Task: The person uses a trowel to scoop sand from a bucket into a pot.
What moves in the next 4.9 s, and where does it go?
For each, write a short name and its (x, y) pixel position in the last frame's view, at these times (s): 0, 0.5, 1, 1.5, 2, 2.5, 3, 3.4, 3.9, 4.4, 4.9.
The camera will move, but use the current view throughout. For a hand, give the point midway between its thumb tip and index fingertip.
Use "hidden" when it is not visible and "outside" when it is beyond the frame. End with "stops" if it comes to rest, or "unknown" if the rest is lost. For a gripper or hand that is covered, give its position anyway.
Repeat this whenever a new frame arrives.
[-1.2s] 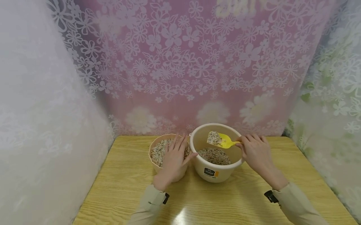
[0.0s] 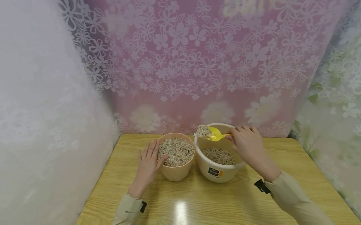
yellow trowel with blue handle end: (218, 135) (197, 135) (184, 140) (188, 139) (194, 133) (216, 128) (232, 140) (230, 145) (226, 148) (224, 148) (218, 149)
right hand: (230, 135) (207, 134) (195, 140) (199, 134) (209, 127) (228, 128) (242, 139) (242, 139) (236, 144) (235, 142) (229, 142)

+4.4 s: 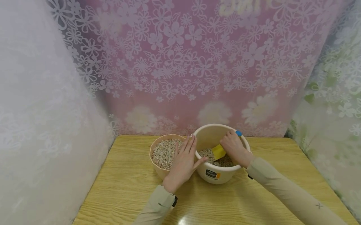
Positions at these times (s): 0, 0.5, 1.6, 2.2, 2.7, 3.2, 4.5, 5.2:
yellow trowel with blue handle end: (221, 149) (215, 150) (216, 147) (226, 142) (229, 146) (231, 143) (203, 134) (185, 145)
right hand: (232, 143) (227, 143) (226, 147) (237, 141) (240, 145) (241, 143) (213, 134) (197, 142)

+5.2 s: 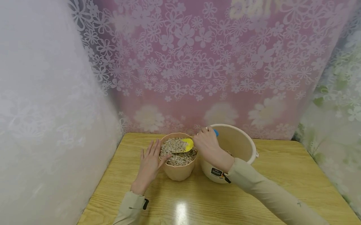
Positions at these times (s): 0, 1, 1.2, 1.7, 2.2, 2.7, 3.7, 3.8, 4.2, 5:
yellow trowel with blue handle end: (191, 144) (199, 128) (204, 128) (230, 133) (235, 148) (231, 152) (220, 149) (220, 149) (217, 151) (220, 157)
left hand: (169, 148) (169, 148) (169, 148) (169, 147) (189, 142) (211, 145) stops
right hand: (203, 142) (213, 124) (216, 128) (242, 133) (246, 149) (243, 144) (231, 144) (230, 144) (227, 144) (226, 154)

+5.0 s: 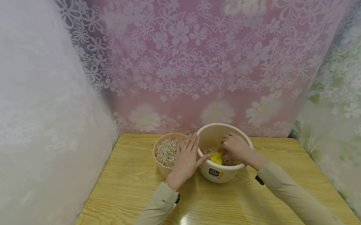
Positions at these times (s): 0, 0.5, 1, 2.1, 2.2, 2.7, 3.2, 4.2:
yellow trowel with blue handle end: (218, 156) (219, 147) (230, 142) (236, 145) (235, 144) (234, 142) (219, 134) (181, 146)
left hand: (207, 145) (207, 145) (208, 145) (182, 140) (175, 140) (165, 148) stops
right hand: (223, 153) (229, 146) (240, 142) (246, 144) (246, 144) (245, 143) (231, 135) (191, 146)

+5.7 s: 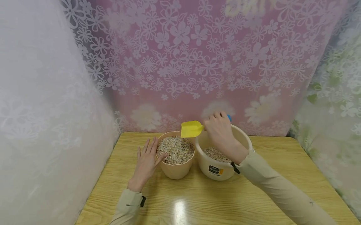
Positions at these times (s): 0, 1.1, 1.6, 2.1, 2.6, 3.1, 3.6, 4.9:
yellow trowel with blue handle end: (199, 128) (232, 141) (228, 148) (226, 148) (221, 151) (218, 153) (217, 152) (232, 141)
left hand: (166, 146) (196, 140) (210, 144) (210, 144) unknown
right hand: (212, 128) (244, 138) (235, 139) (235, 141) (231, 142) (223, 150) (224, 149) (243, 141)

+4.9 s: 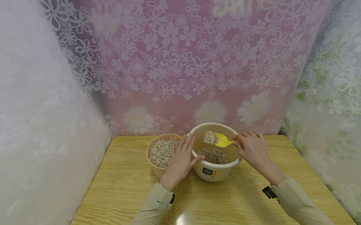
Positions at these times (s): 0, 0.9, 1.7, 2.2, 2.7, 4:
yellow trowel with blue handle end: (225, 142) (226, 144) (207, 138) (186, 146) (176, 150) (189, 131)
left hand: (203, 146) (165, 145) (161, 150) unknown
right hand: (235, 142) (236, 144) (217, 139) (196, 145) (185, 148) (200, 129)

